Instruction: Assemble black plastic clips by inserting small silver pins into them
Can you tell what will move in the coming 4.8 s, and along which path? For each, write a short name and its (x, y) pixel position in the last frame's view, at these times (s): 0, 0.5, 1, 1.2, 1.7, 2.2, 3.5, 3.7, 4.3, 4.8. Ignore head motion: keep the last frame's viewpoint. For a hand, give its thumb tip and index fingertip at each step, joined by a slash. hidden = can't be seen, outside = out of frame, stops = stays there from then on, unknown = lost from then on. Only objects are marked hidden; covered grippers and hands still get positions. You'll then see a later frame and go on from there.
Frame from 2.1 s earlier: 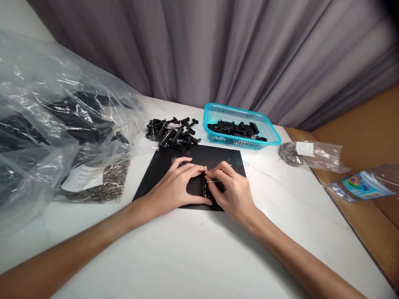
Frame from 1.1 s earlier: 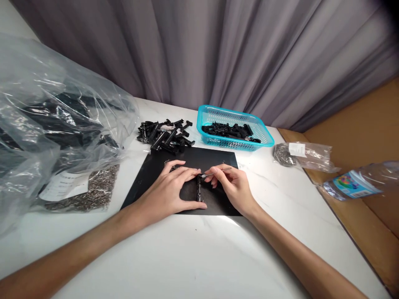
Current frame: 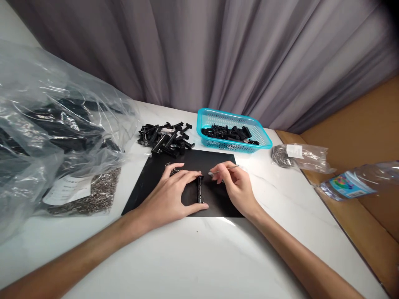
black plastic clip: (199, 189) (166, 145) (177, 165) (185, 177) (190, 181) (190, 180) (191, 181) stops
thin flat metal tool: (221, 171) (212, 180) (203, 190) (208, 185) (201, 190) (202, 189) hidden hidden hidden hidden
left hand: (207, 205)/(200, 174) (176, 158)/(162, 137) (186, 177)/(179, 153) (191, 191)/(189, 164) (191, 194)/(193, 169) (193, 193)/(194, 169) (193, 192)/(195, 169) (192, 192)/(195, 170) (192, 191)/(196, 171) (192, 192)/(198, 169)
right hand: (220, 167)/(213, 176) (183, 200)/(174, 183) (199, 186)/(194, 189) (201, 185)/(198, 186) (196, 193)/(194, 192) (197, 192)/(195, 191) (197, 192)/(196, 196) (194, 195)/(194, 198) (193, 196)/(192, 199) (194, 193)/(193, 195)

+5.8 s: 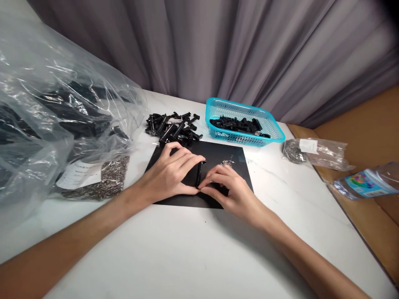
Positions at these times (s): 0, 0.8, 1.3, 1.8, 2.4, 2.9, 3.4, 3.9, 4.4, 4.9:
black plastic clip: (199, 174) (202, 179) stops
right hand: (203, 188)/(201, 191) (207, 190)/(205, 194) (214, 185)/(209, 191) (214, 190)/(205, 192) (204, 191)/(203, 194) (206, 192)/(205, 197) (203, 191)/(207, 190) (203, 195)/(207, 194) stops

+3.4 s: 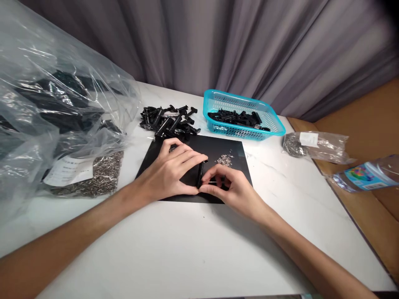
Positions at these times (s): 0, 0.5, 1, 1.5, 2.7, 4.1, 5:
black plastic clip: (200, 174) (200, 176) (200, 174) (200, 173) (195, 167) (206, 161) hidden
thin flat metal tool: (211, 183) (211, 186) (211, 185) (210, 186) (207, 180) (215, 168) (183, 183)
left hand: (200, 179)/(209, 161) (201, 180)/(208, 162) (201, 180)/(208, 161) (201, 179)/(208, 161) (198, 178)/(197, 156) (200, 180)/(197, 148) (151, 133)/(154, 131)
right hand: (200, 187)/(204, 185) (201, 191)/(204, 190) (203, 189)/(203, 192) (200, 188)/(202, 191) (213, 174)/(206, 181) (210, 168)/(205, 165) (176, 185)/(174, 167)

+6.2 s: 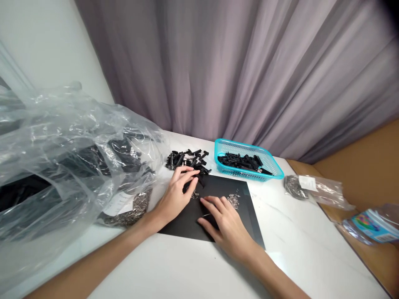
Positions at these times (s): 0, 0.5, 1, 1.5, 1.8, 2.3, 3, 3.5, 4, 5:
black plastic clip: (188, 183) (201, 185) (207, 193) (208, 195) (209, 196) (210, 200) (209, 202) (209, 203) (210, 204) (206, 199)
thin flat metal tool: (206, 216) (217, 210) (224, 205) (221, 201) (221, 200) (223, 207) (220, 213) (220, 212) (221, 213) (218, 209)
left hand: (196, 179)/(200, 173) (209, 193)/(204, 177) (210, 202)/(211, 185) (213, 209)/(211, 180) (213, 210)/(214, 183) (211, 210)/(216, 186) (208, 213)/(216, 192) (208, 212)/(216, 193) (209, 213)/(216, 192) (206, 208)/(210, 186)
right hand: (203, 216)/(201, 203) (217, 206)/(215, 210) (219, 202)/(218, 204) (218, 200)/(215, 199) (220, 199)/(219, 202) (215, 208)/(215, 210) (215, 217)/(212, 219) (213, 215)/(215, 216) (213, 216)/(216, 215) (224, 203)/(215, 210)

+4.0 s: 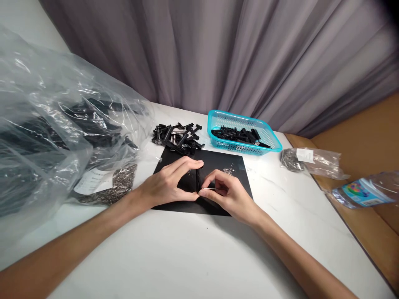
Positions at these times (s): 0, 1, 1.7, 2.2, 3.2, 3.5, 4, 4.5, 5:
black plastic clip: (198, 180) (194, 175) (192, 175) (193, 175) (197, 172) (197, 171) (200, 183) stops
thin flat metal tool: (209, 189) (206, 185) (204, 186) (205, 187) (236, 167) (234, 168) (228, 169) (220, 174) (221, 174)
left hand: (197, 189)/(204, 167) (195, 185)/(198, 162) (193, 181)/(195, 161) (192, 182)/(195, 161) (200, 184)/(201, 161) (200, 183)/(200, 159) (201, 197)/(205, 169) (202, 200)/(206, 171) (203, 200)/(206, 171)
right hand: (200, 192)/(205, 191) (213, 178)/(203, 186) (212, 183)/(198, 189) (211, 182)/(198, 190) (235, 167)/(229, 163) (244, 172)/(228, 162) (224, 167)/(220, 169) (212, 178)/(210, 172) (214, 177)/(210, 177)

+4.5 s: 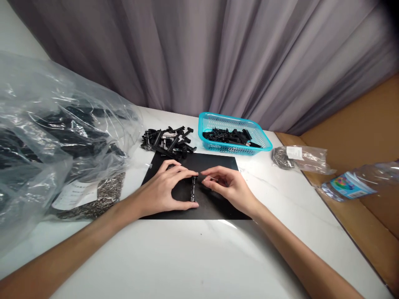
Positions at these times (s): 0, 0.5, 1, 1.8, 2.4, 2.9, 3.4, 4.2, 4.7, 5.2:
thin flat metal tool: (212, 179) (213, 179) (212, 183) (211, 179) (205, 179) (202, 181) (201, 188) (207, 180) stops
left hand: (195, 206)/(198, 176) (196, 206)/(199, 176) (197, 211)/(201, 179) (197, 210)/(197, 181) (198, 211)/(193, 182) (197, 211)/(193, 182) (196, 210)/(194, 184) (197, 213)/(195, 184) (196, 212)/(198, 184) (199, 212)/(199, 184)
right hand: (204, 183)/(202, 177) (206, 182)/(202, 182) (206, 183)/(201, 186) (206, 177)/(203, 180) (198, 180)/(197, 184) (200, 181)/(198, 183) (202, 186)/(197, 189) (196, 182)/(199, 181) (196, 180)/(201, 184) (213, 172)/(208, 183)

